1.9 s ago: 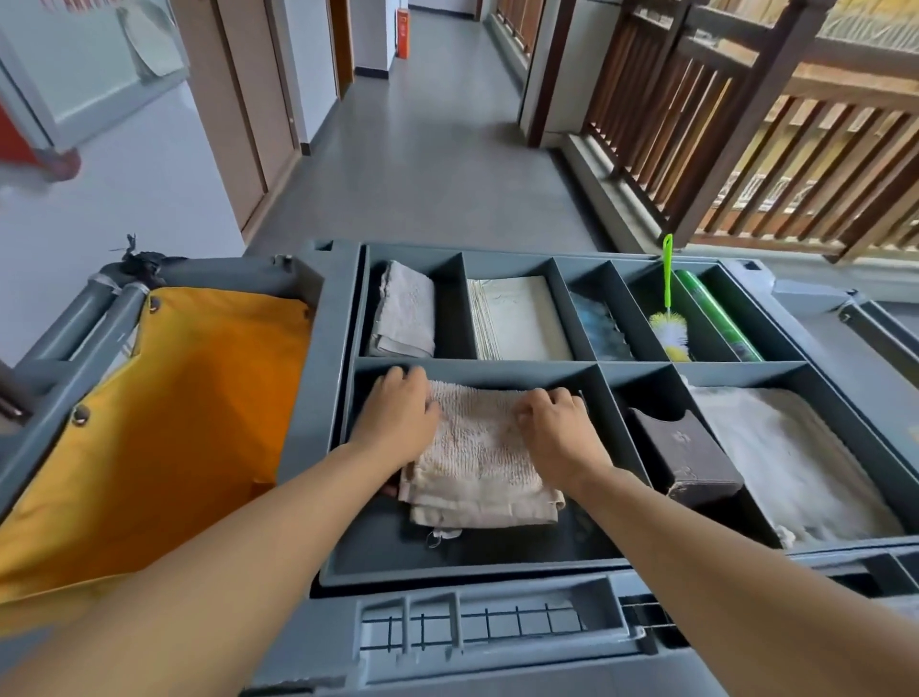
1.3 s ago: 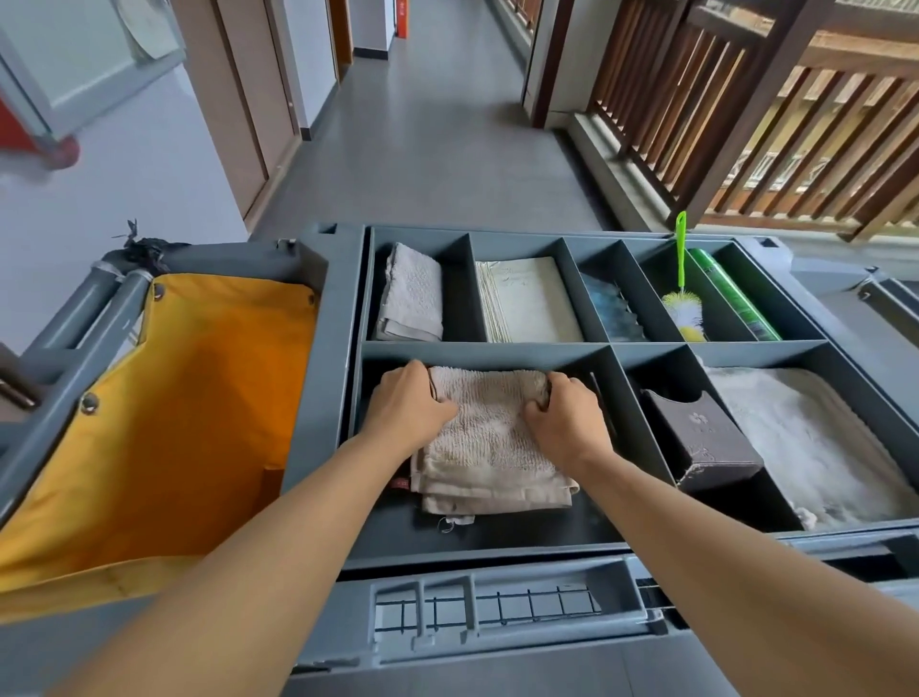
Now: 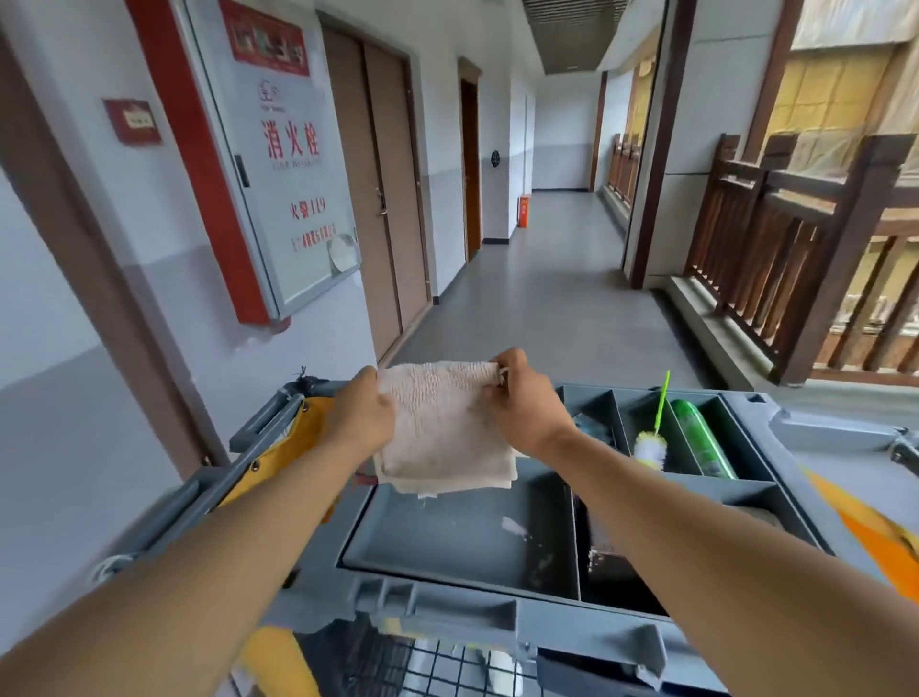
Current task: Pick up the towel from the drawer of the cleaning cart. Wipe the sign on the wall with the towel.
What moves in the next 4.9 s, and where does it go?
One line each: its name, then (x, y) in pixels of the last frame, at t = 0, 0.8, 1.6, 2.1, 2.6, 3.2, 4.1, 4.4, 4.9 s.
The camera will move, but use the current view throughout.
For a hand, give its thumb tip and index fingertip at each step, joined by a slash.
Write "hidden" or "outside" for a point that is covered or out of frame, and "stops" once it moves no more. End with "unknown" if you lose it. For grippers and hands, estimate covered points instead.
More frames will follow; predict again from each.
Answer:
beige towel with red loop: (445, 425) outside hidden hidden hidden hidden hidden hidden hidden
left hand: (381, 391)/(376, 388) outside unknown
right hand: (505, 391)/(495, 372) (20, 231)/outside unknown

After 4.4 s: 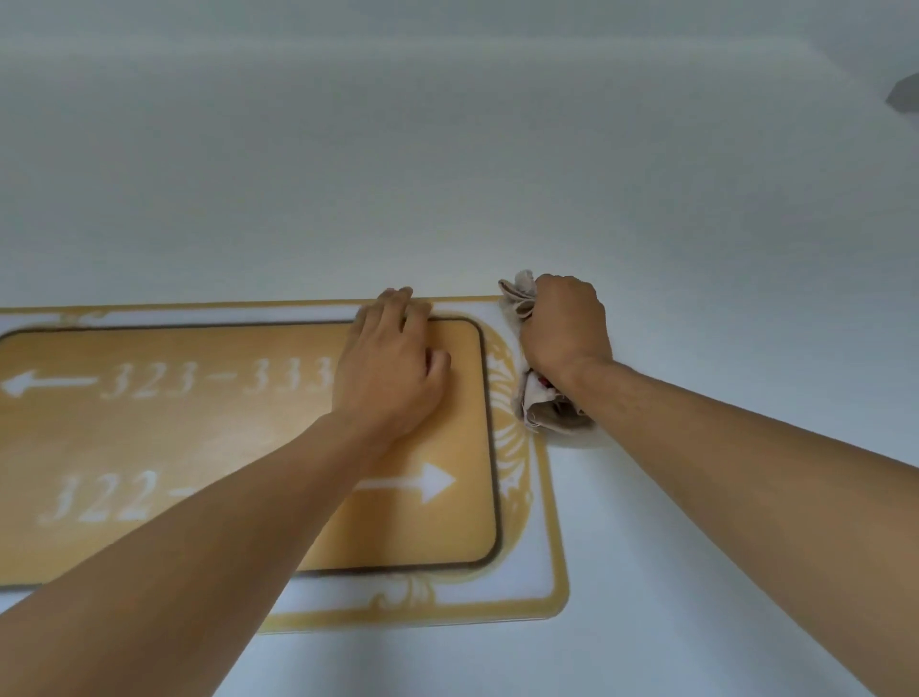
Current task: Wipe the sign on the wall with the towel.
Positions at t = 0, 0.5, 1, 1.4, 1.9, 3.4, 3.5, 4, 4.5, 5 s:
beige towel with red loop: (537, 377) (526, 352) (516, 346) (469, 338) (463, 334) (102, 327) (88, 320) (23, 319) outside outside
left hand: (432, 350)/(423, 308) (425, 349)/(417, 317) (418, 350)/(411, 323) (401, 362)/(402, 326) (211, 400)/(209, 361) outside outside outside outside outside
right hand: (548, 313)/(538, 309) (519, 281)/(511, 272) (490, 287)/(496, 291) (442, 283)/(446, 291) (426, 283)/(433, 286) (18, 295)/(23, 285) (5, 291)/(9, 284) outside outside outside

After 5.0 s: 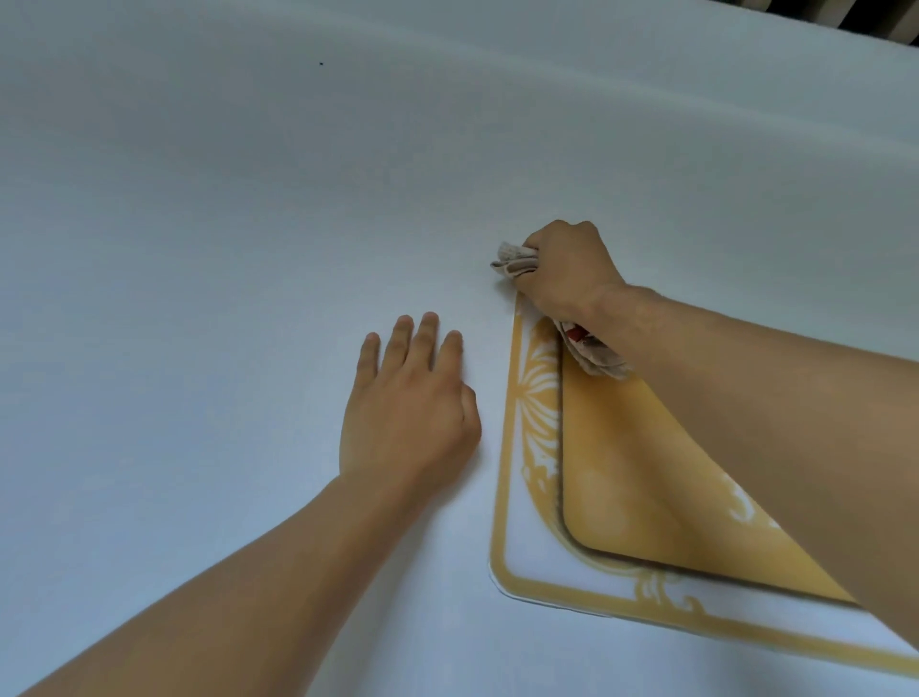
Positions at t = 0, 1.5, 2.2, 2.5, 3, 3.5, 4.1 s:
beige towel with red loop: (563, 313) (490, 391) (479, 483) (480, 536) (494, 592) (560, 661) (673, 670)
left hand: (456, 379)/(450, 324) (423, 483)/(411, 406) (408, 501)/(403, 422) (421, 502)/(404, 424) (415, 532)/(423, 458) (452, 556)/(439, 479) (537, 606)/(488, 488)
right hand: (526, 272)/(531, 280) (472, 381)/(490, 359) (463, 490)/(485, 454) (461, 553)/(486, 500) (488, 639)/(498, 557) (594, 681)/(545, 625) (720, 657)/(654, 628)

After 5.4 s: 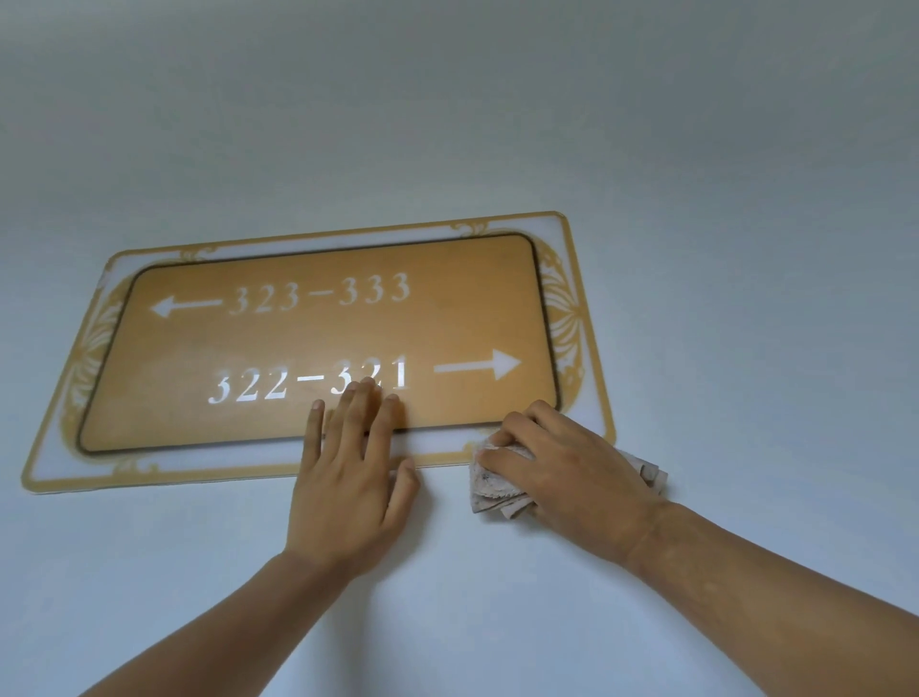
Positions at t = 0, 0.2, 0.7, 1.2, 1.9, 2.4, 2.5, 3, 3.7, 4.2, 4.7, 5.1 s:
beige towel with red loop: (514, 486) (551, 483) (628, 473) (627, 472) (650, 470) (648, 444) (642, 437) (630, 392) (610, 330) (643, 348) (568, 266) (558, 298)
left hand: (403, 458)/(392, 403) (468, 449)/(453, 397) (491, 456)/(476, 402) (497, 456)/(484, 404) (563, 410)/(549, 363) stops
right hand: (541, 486)/(493, 463) (583, 493)/(535, 463) (647, 489)/(606, 449) (621, 473)/(605, 443) (622, 467)/(611, 440) (642, 448)/(614, 418) (644, 435)/(612, 405) (634, 370)/(599, 340) (619, 310)/(598, 287) (608, 296)/(629, 296) (575, 212)/(584, 202) (526, 245)/(530, 248)

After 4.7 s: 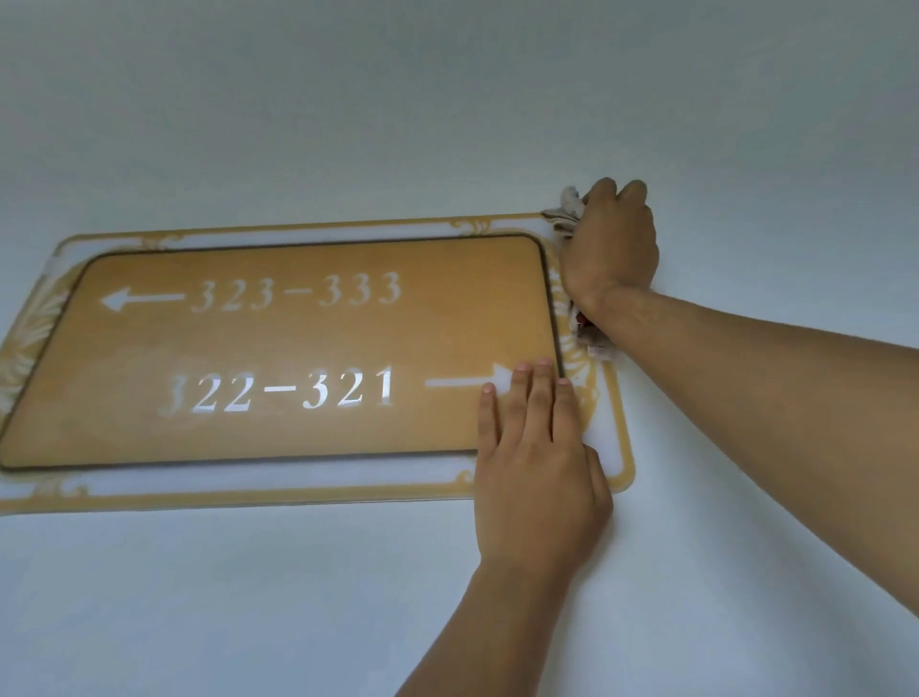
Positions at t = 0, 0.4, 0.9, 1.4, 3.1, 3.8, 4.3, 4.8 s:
beige towel with red loop: (579, 273) (568, 309) (580, 303) (545, 286) (556, 290) (494, 286) (479, 279) (378, 272)
left hand: (569, 445)/(560, 379) (571, 444)/(558, 382) (573, 444)/(561, 380) (568, 445)/(558, 380) (454, 290)/(446, 254) (413, 289)/(408, 270) (319, 300)/(323, 278) (96, 290)/(88, 265)
right hand: (589, 213)/(600, 202) (533, 248)/(538, 251) (536, 239)/(548, 263) (534, 230)/(532, 242) (507, 246)/(529, 200) (437, 243)/(468, 200) (413, 236)/(455, 195) (302, 233)/(355, 193)

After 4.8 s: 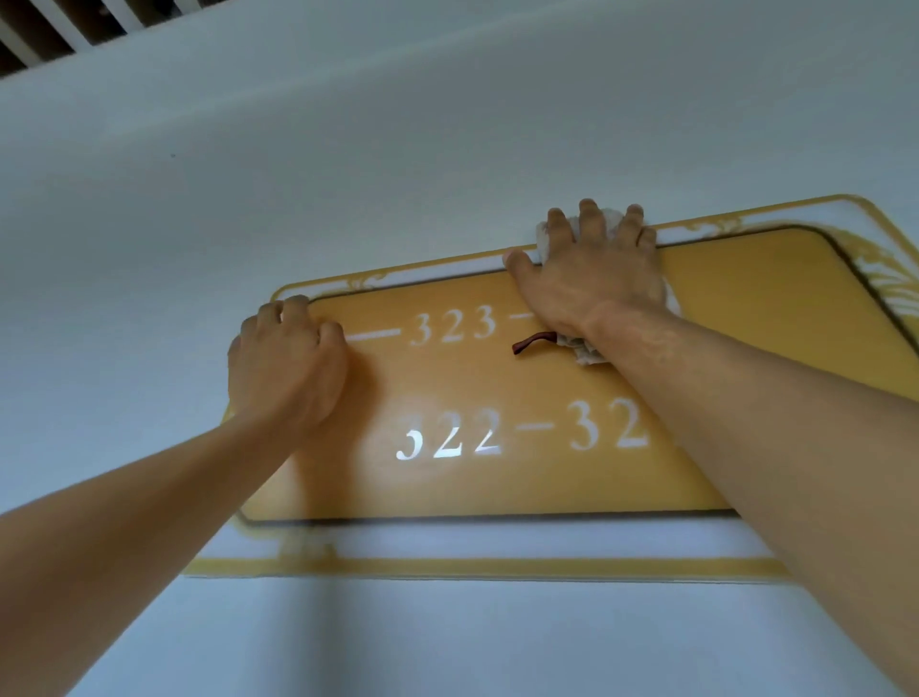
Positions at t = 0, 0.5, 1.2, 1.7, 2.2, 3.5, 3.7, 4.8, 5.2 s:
beige towel with red loop: (596, 290) (475, 304) (461, 301) (462, 304) (449, 310) (444, 311) (445, 314) (442, 313) (427, 312)
left hand: (318, 327)/(304, 305) (168, 418)/(171, 381) (159, 423)/(158, 384) (157, 425)/(157, 385) (155, 428)/(158, 395) (187, 369)/(207, 325) (196, 367)/(212, 332) (184, 374)/(201, 351) (179, 370)/(200, 347)
right hand: (517, 252)/(562, 207) (394, 272)/(444, 229) (381, 275)/(433, 233) (377, 278)/(431, 236) (360, 288)/(412, 243) (367, 280)/(415, 242) (366, 282)/(416, 244) (366, 268)/(427, 241) (343, 275)/(408, 239)

